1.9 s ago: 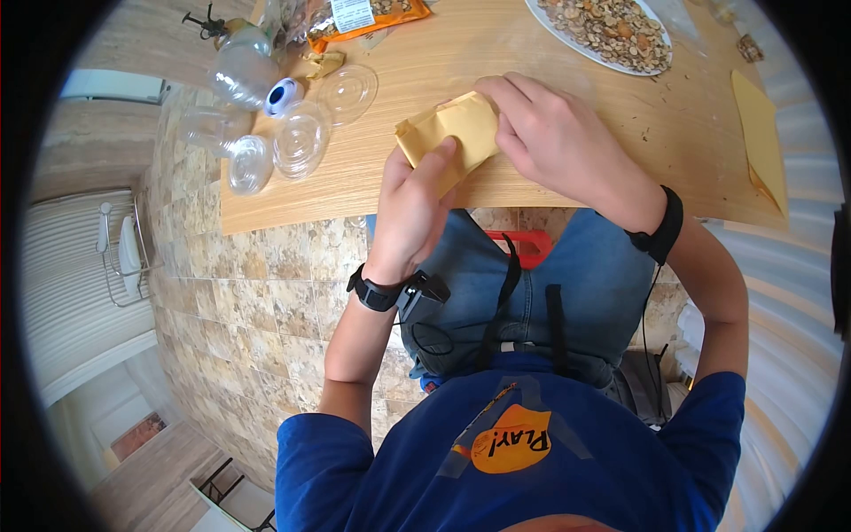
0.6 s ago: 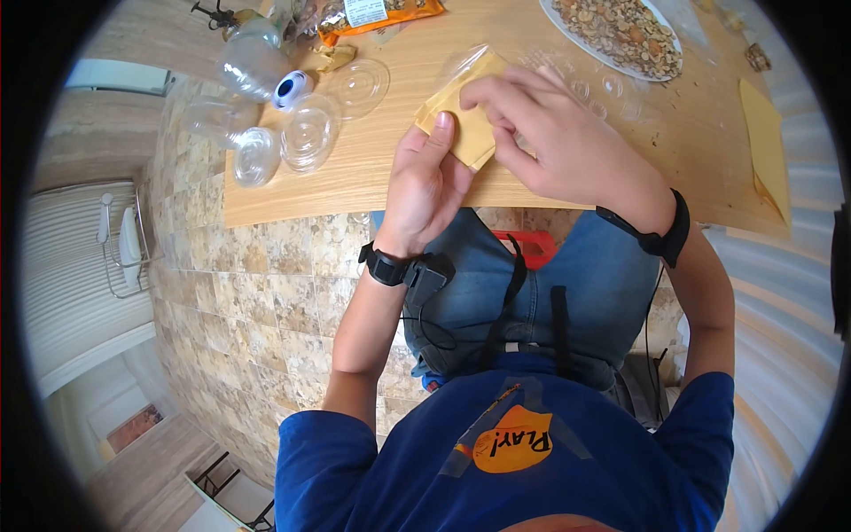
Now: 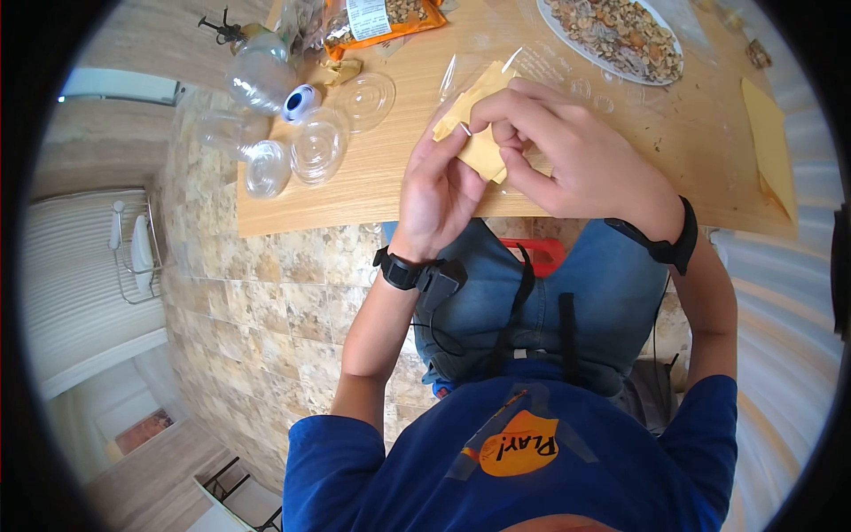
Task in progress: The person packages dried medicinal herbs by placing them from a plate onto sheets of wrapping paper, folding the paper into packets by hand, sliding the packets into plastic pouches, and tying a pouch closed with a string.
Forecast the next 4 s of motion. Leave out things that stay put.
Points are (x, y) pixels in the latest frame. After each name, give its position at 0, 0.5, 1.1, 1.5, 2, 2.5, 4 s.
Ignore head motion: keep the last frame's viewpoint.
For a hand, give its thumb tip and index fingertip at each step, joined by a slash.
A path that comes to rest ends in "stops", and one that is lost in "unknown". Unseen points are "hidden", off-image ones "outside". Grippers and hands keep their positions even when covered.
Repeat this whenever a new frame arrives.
clear plastic pouch with folded yellow paper packet: (481, 117) (523, 83) (536, 102) (546, 110) (544, 134) (539, 140) (548, 136)
left hand: (460, 128)/(477, 90) (471, 111)/(490, 106) (499, 150)/(521, 147) (408, 196)/(441, 178) (489, 222)/(501, 178) (477, 218)/(495, 198) (507, 218)/(544, 191)
right hand: (516, 148)/(480, 127) (495, 186)/(457, 168) (519, 163)/(500, 128) (529, 189)/(501, 163) (552, 261)/(541, 200) (576, 220)/(580, 212) (620, 199)/(619, 180)

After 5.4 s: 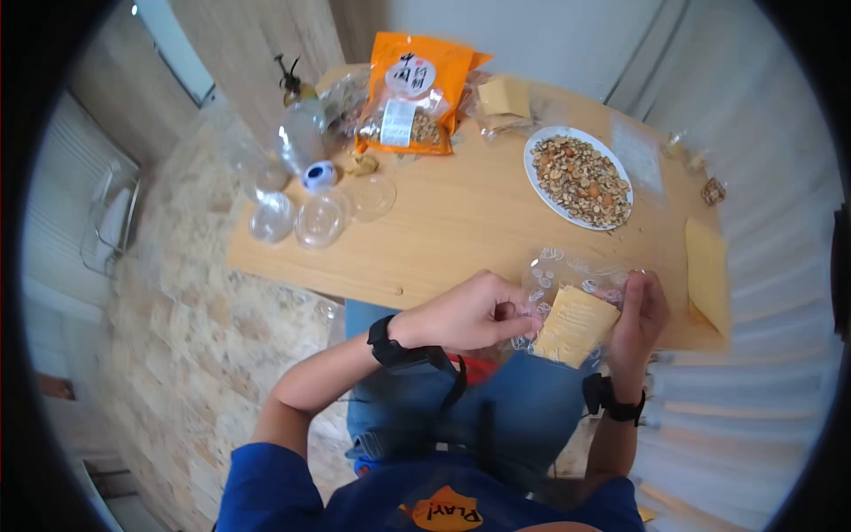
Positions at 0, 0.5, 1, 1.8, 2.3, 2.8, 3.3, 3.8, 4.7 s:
clear plastic pouch with folded yellow paper packet: (574, 322) (503, 90) (536, 112) stops
yellow wrapping paper sheet: (706, 275) (706, 275) (706, 275) (706, 275) (706, 275) (706, 275) (709, 273) (712, 266) (583, 176)
left hand: (536, 330)/(533, 324) (491, 111)/(492, 111) (472, 117)/(490, 119) (611, 422)/(667, 466) (471, 284)/(500, 298) (267, 206)/(335, 194) (304, 27)/(335, 33) (271, 9)/outside (546, 82)/(554, 91)
right hand: (639, 276)/(626, 282) (617, 280)/(616, 282) (619, 279)/(619, 280) (613, 277)/(612, 279) (612, 276)/(612, 277) (622, 280)/(623, 279) (704, 311)/(715, 301) (745, 270)/(747, 271) (687, 116)/(678, 109)

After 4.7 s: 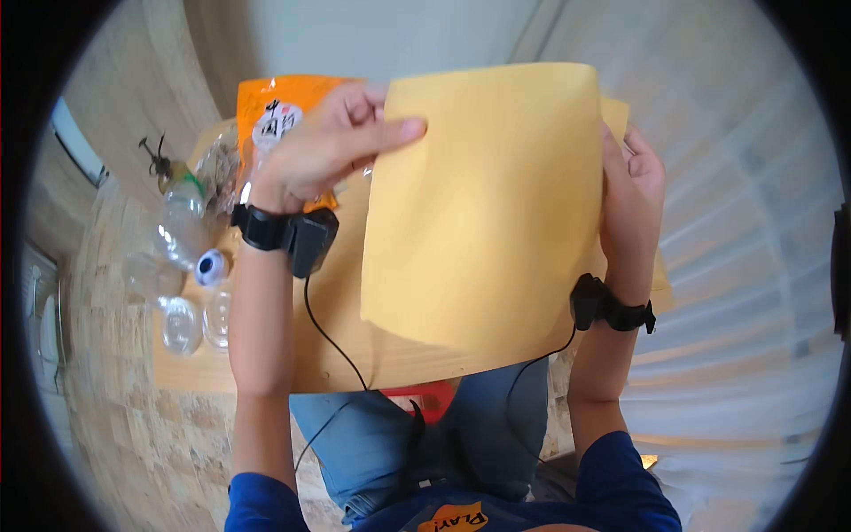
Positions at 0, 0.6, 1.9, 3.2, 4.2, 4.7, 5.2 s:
yellow wrapping paper sheet: (485, 206) (485, 289) (455, 307) stops
left hand: (424, 124)/(436, 126) (435, 215)/(419, 178) (428, 264)/(437, 258) (415, 235)/(429, 241) stops
right hand: (605, 123)/(590, 113) (601, 251)/(598, 258) (471, 200)/(476, 183) (492, 195)/(504, 189) (498, 176)/(513, 178) (500, 179)/(516, 181) (505, 179)/(516, 179)

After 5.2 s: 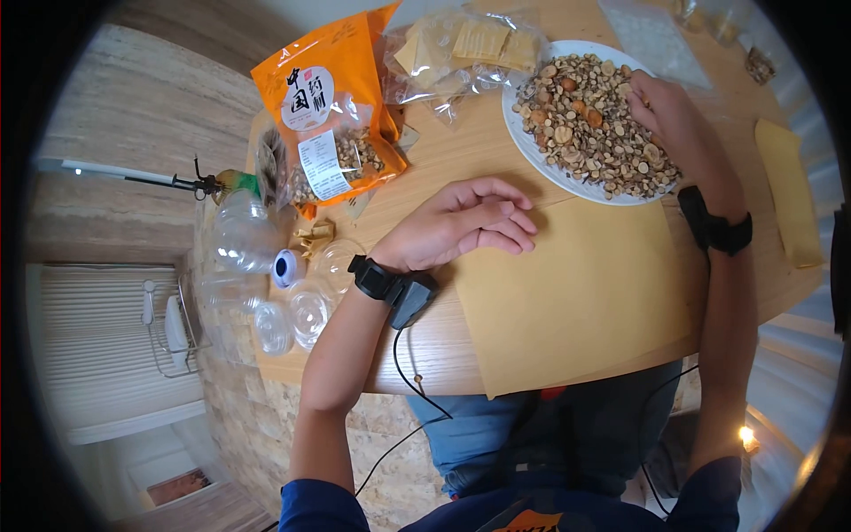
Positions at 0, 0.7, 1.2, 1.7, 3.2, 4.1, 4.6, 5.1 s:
handful of dried herb slices: (641, 97) (618, 138) (545, 279) (548, 273) (548, 280) (537, 295) stops
left hand: (505, 202)/(527, 205) (507, 203)/(529, 205) (506, 202)/(530, 203) (503, 199)/(526, 202) (493, 198)/(520, 199) (493, 198)/(520, 199) (491, 211)/(511, 211) (488, 207)/(511, 207)
right hand: (631, 97)/(647, 98) (600, 144)/(611, 145) (547, 292)/(561, 281) (543, 285)/(558, 278) (554, 302)/(549, 275) (568, 279)/(568, 275) (557, 248)/(544, 224) (553, 261)/(536, 250)

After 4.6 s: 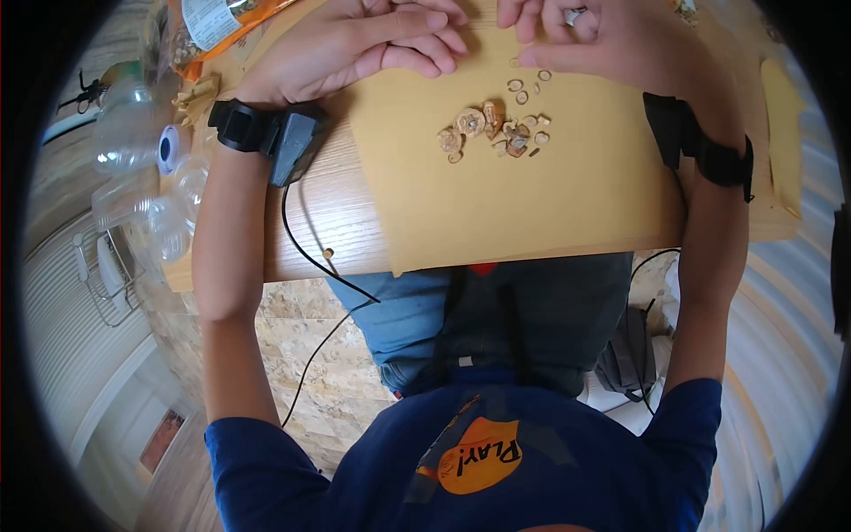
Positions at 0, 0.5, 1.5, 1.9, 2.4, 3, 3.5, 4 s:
yellow wrapping paper sheet: (512, 162) (512, 162) (512, 162) (512, 162) (512, 162) (512, 162) (467, 171) (464, 179)
handful of dried herb slices: (496, 129) (496, 129) (496, 129) (457, 151) (510, 149) (514, 144) (464, 152) (472, 163)
left hand: (429, 15)/(459, 21) (425, 11)/(460, 16) (422, 7)/(458, 14) (421, 6)/(459, 16) (425, 5)/(462, 16) (426, 8)/(461, 17) (419, 78)/(434, 45) (442, 134)/(479, 59)
right hand: (533, 63)/(514, 29) (522, 82)/(496, 67) (511, 125)/(502, 115) (472, 176)/(459, 171) (494, 175)/(457, 163) (524, 93)/(511, 68) (529, 116)/(524, 54) (539, 127)/(534, 65)

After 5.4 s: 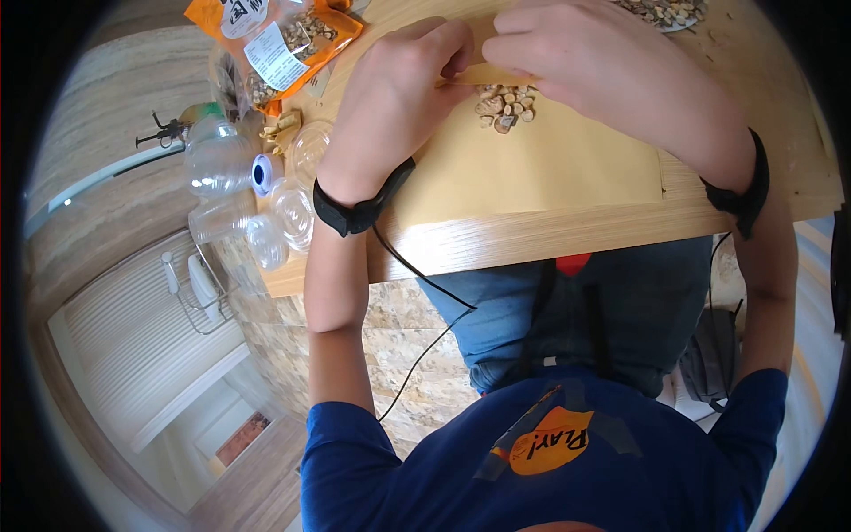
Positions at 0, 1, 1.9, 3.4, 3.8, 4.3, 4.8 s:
yellow wrapping paper sheet: (521, 140) (525, 148) (523, 151) (532, 153) (526, 141) (518, 130) (521, 123)
handful of dried herb slices: (505, 106) (507, 124) (507, 124) (507, 124) (512, 124) (510, 102) (508, 105)
left hand: (471, 81)/(455, 61) (482, 83)/(458, 57) (466, 88)/(477, 58) (508, 121)/(493, 76) (499, 111)/(481, 56) (494, 101)/(475, 57) (498, 99)/(468, 51)
right hand: (537, 71)/(535, 64) (555, 99)/(555, 86) (535, 113)/(528, 70) (534, 96)/(531, 69) (531, 91)/(521, 61) (533, 87)/(510, 67) (563, 84)/(546, 49)

